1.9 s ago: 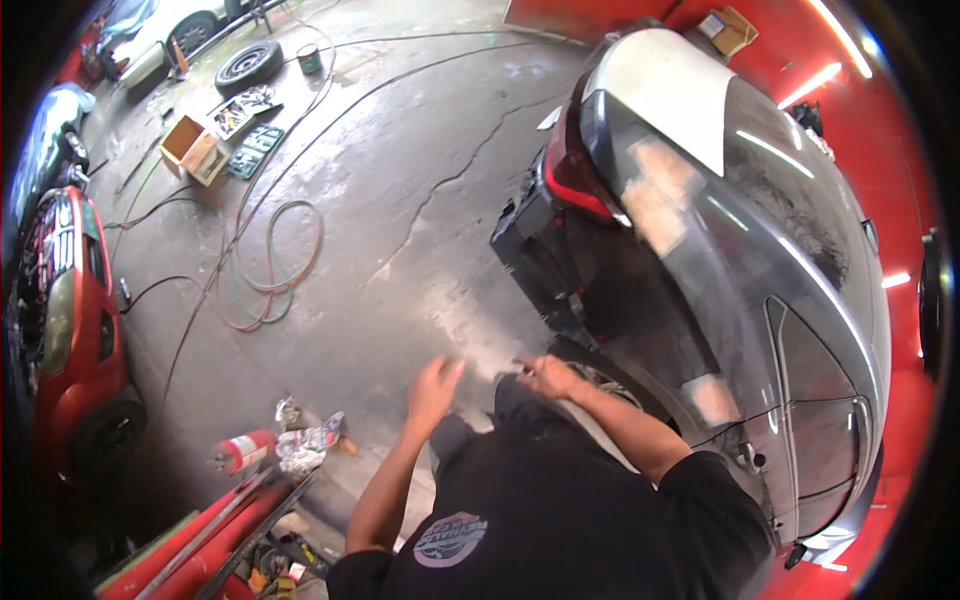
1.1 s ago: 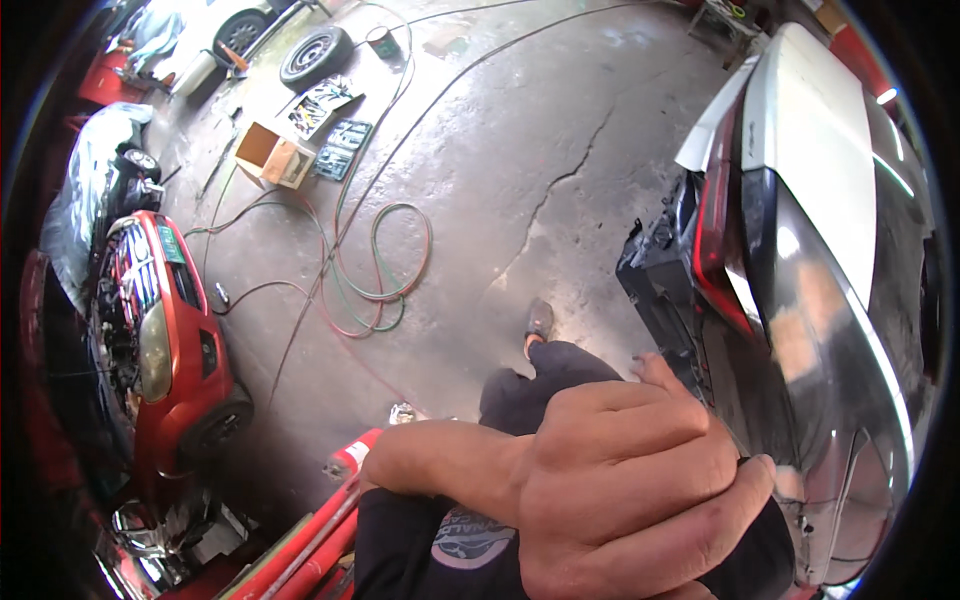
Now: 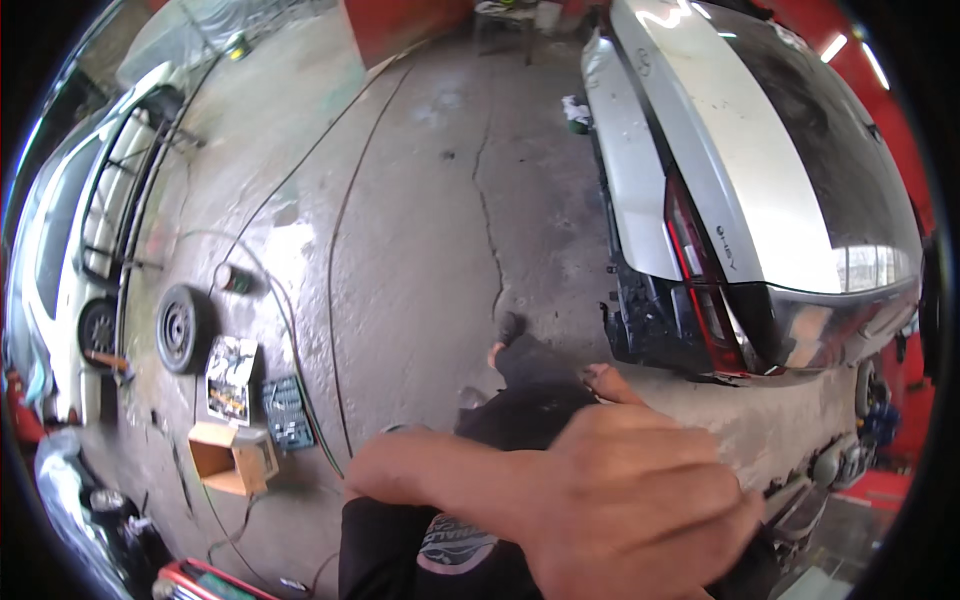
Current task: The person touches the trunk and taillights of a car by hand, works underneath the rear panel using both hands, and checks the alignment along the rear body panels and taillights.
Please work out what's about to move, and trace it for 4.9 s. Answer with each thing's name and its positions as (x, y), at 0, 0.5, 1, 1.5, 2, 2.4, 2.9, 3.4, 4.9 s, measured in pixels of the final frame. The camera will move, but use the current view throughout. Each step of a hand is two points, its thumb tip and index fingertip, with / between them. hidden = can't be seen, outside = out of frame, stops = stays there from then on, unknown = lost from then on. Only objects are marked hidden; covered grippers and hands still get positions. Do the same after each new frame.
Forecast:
left hand: outside/(761, 507) (659, 87)/(643, 76) (467, 128)/(467, 128) outside outside (440, 88)/(434, 95) (479, 55)/(477, 61) (492, 40)/(489, 45) (496, 57)/(491, 62)
right hand: (586, 380)/(586, 369) (549, 291)/(548, 282) (599, 93)/(600, 85) (652, 53)/(659, 45) (606, 41)/(617, 30) (600, 26)/(612, 18) (602, 22)/(614, 16) (604, 17)/(616, 13) (601, 39)/(610, 33)

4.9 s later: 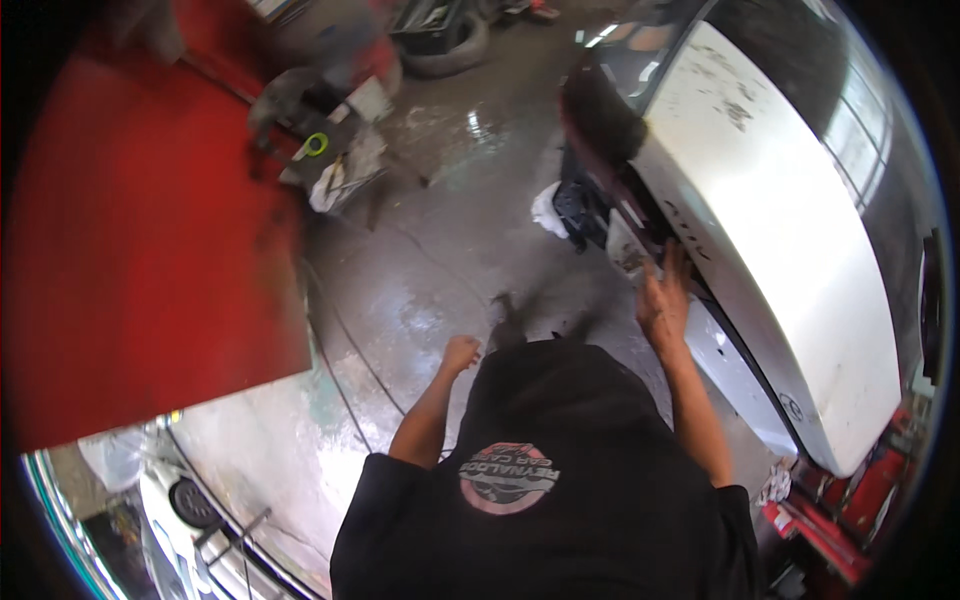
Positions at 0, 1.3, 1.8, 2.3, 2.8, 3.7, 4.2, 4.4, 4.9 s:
left hand: (476, 342)/(478, 349) (484, 307)/(481, 316) (478, 296)/(475, 306) (479, 298)/(475, 307) (474, 310)/(472, 317) (469, 315)/(464, 323) (462, 369)/(462, 366) (459, 374)/(457, 368) (439, 353)/(440, 343)
right hand: (650, 285)/(651, 256) (716, 289)/(723, 266) (736, 292)/(761, 268) (742, 288)/(766, 266) (746, 290)/(768, 266) (737, 287)/(757, 264) (512, 457)/(519, 445) (512, 481)/(520, 474) (519, 430)/(525, 423)

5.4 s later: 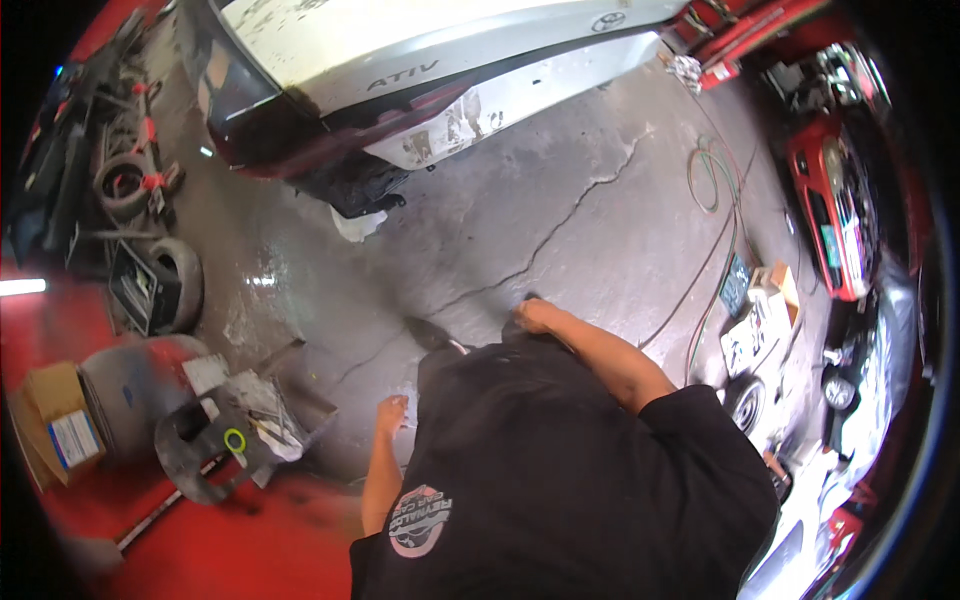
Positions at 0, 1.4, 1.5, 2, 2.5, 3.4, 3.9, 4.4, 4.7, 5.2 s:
left hand: (405, 395)/(406, 396) (488, 305)/(483, 310) (484, 302)/(479, 304) (461, 236)/(458, 241) (512, 265)/(510, 274) (542, 247)/(536, 251) (733, 77)/(733, 62) (813, 117)/(817, 101) (706, 168)/(704, 155) (630, 182)/(619, 187)
right hand: (520, 325)/(515, 316) (610, 241)/(602, 236) (608, 246)/(599, 241) (606, 233)/(599, 232) (608, 201)/(600, 201) (626, 195)/(620, 197) (621, 191)/(612, 191) (642, 235)/(638, 236) (655, 282)/(657, 282) (647, 187)/(647, 192)

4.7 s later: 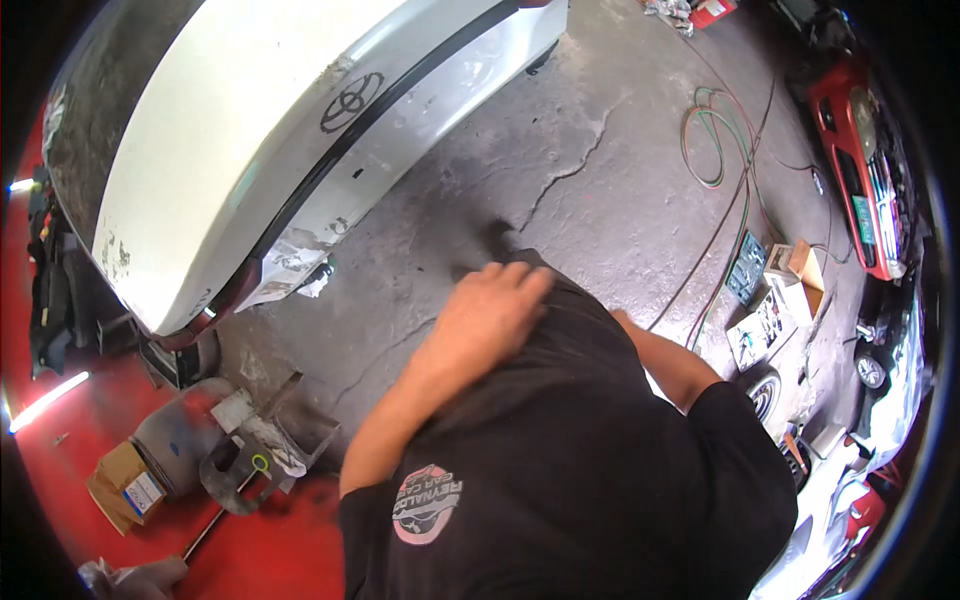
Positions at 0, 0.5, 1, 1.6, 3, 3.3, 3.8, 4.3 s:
white car trunk lid: (293, 127) (293, 127) (293, 127) (244, 111) (255, 129) (256, 129) (257, 120) (268, 126)
left hand: (531, 313)/(534, 285) (506, 257)/(501, 257) (491, 168)/(487, 173) (460, 126)/(457, 117) (456, 118)/(457, 111) (454, 119)/(454, 109) (461, 115)/(458, 104) (458, 121)/(454, 111)
right hand: (593, 327)/(601, 322) (576, 215)/(578, 219) (507, 119)/(495, 118) (481, 112)/(470, 109) (486, 103)/(476, 107) stops

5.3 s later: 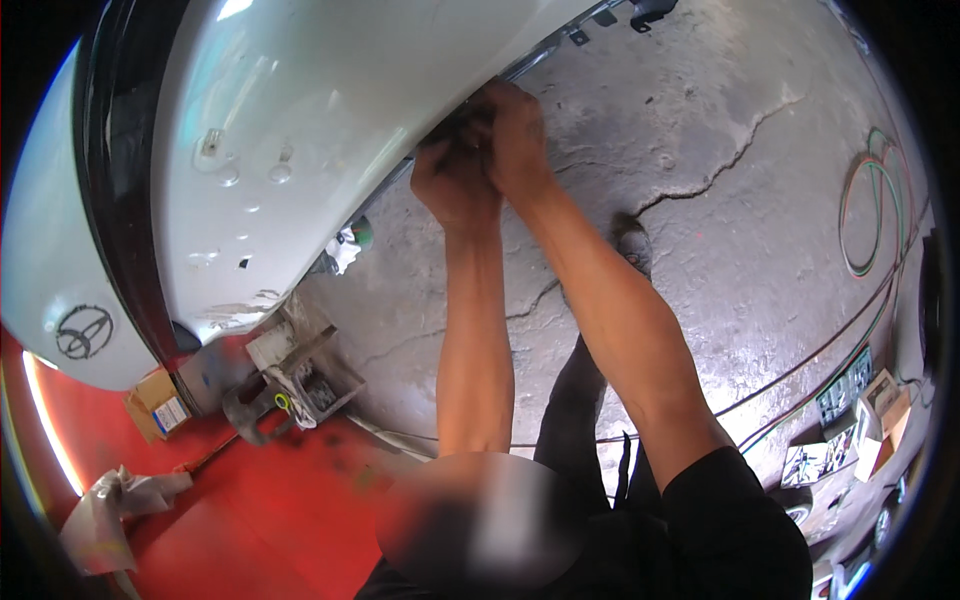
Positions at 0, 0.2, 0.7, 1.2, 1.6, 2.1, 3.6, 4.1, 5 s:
white car trunk lid: (158, 187) (158, 196) (152, 208) (191, 182) (219, 149) stops
left hand: (441, 141)/(455, 110) (443, 139)/(456, 117) (453, 143)/(458, 127) (447, 150)/(464, 121) (529, 268)/(555, 198) outside (491, 404)/(499, 407) (488, 392)/(496, 391) (509, 432)/(516, 432)
right hand: (483, 89)/(463, 99) (482, 90)/(465, 96) (487, 98)/(473, 103) (515, 101)/(496, 108) (601, 177)/(577, 140) unknown

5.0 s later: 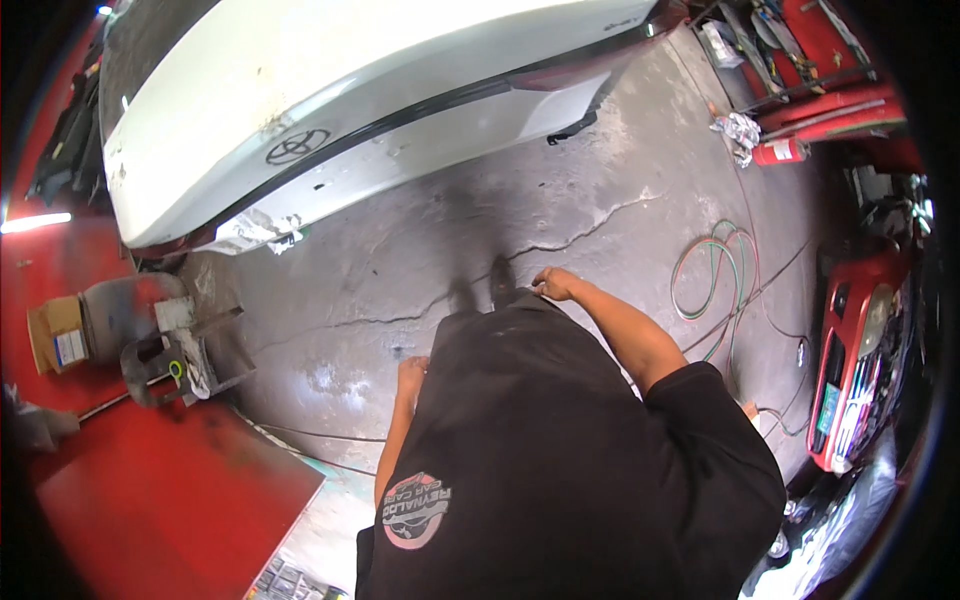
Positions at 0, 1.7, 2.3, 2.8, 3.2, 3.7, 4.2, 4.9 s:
left hand: (424, 358)/(426, 363) (385, 409)/(386, 404) (404, 387)/(406, 388) (365, 337)/(369, 339) (380, 336)/(383, 338) stops
right hand: (533, 293)/(532, 284) (497, 346)/(507, 346) (536, 286)/(541, 283) (565, 391)/(569, 384) (547, 397)/(547, 381) (544, 388)/(544, 376) (539, 384)/(548, 376) (547, 391)/(540, 374)

